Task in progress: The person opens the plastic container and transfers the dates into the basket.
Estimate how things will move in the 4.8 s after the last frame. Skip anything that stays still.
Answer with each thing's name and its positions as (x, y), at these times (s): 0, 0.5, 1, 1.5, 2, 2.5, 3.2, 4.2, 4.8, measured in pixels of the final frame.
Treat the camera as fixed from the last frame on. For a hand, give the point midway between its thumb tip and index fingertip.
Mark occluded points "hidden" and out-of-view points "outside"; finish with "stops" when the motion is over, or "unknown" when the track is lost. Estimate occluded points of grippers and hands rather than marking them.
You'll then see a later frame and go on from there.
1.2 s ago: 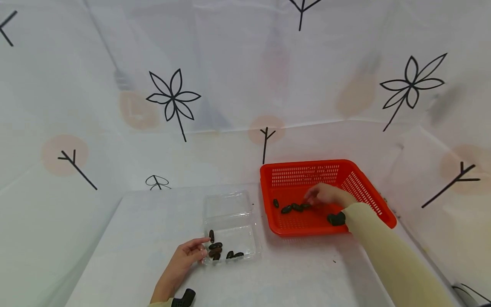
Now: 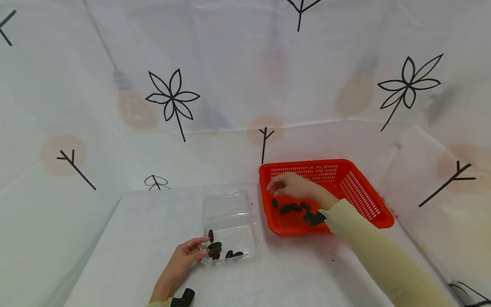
dark date: (238, 254) (238, 254) (238, 254) (238, 254) (239, 255) (236, 254) (236, 242) (275, 202) (303, 196)
right hand: (278, 195) (257, 207) (243, 225) (241, 244) (238, 257) (241, 258) (242, 244) (281, 203) (308, 197)

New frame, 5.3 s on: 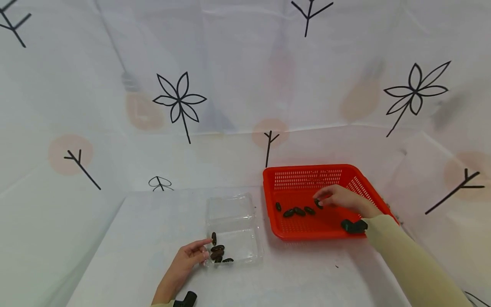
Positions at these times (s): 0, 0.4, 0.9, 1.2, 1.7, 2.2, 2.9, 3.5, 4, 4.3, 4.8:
right hand: (323, 201) (328, 201) (329, 205) (328, 204) (321, 196) (298, 200) (261, 219) (238, 233) (234, 244) (232, 253) (228, 257)

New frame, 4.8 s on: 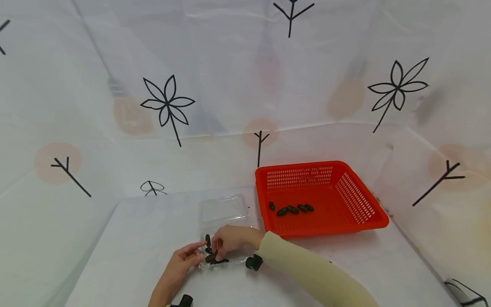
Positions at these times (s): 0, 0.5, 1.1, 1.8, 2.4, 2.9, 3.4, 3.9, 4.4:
brown date: (212, 257) (212, 257) (211, 259) (212, 254) (217, 231) (243, 202) (279, 193) (306, 195) (310, 203)
right hand: (223, 258) (224, 258) (221, 260) (223, 254) (227, 231) (253, 205) (290, 194) (318, 197) (323, 204)

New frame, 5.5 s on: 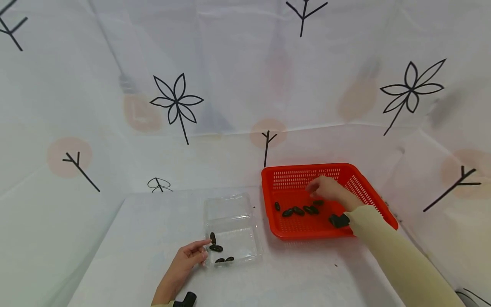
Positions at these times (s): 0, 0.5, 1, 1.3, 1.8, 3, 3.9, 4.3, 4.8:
dark date: (229, 259) (229, 259) (229, 259) (229, 259) (229, 259) (228, 254) (235, 230) (250, 216) (277, 199)
right hand: (316, 194) (285, 194) (257, 208) (245, 218) (234, 249) (235, 255) (240, 233) (256, 218) (284, 201)

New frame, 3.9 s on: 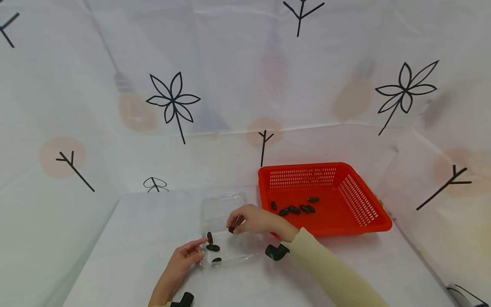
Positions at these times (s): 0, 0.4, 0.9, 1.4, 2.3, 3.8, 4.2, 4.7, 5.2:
dark date: (232, 229) (247, 215) (273, 198) (294, 191) (300, 203) hidden hidden (298, 202) (298, 202)
right hand: (237, 232) (253, 217) (280, 200) (300, 191) (308, 201) (278, 201) (264, 208) (243, 221) (227, 237)

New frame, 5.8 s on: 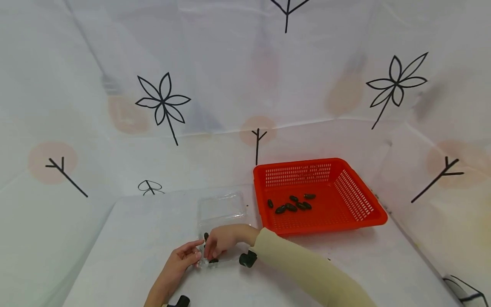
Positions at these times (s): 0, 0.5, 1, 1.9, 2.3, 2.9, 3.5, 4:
dark date: (213, 261) (212, 260) (211, 260) (211, 250) (222, 232) (259, 198) (294, 192) (309, 198)
right hand: (216, 259) (218, 263) (219, 262) (217, 253) (228, 234) (265, 201) (301, 192) (317, 198)

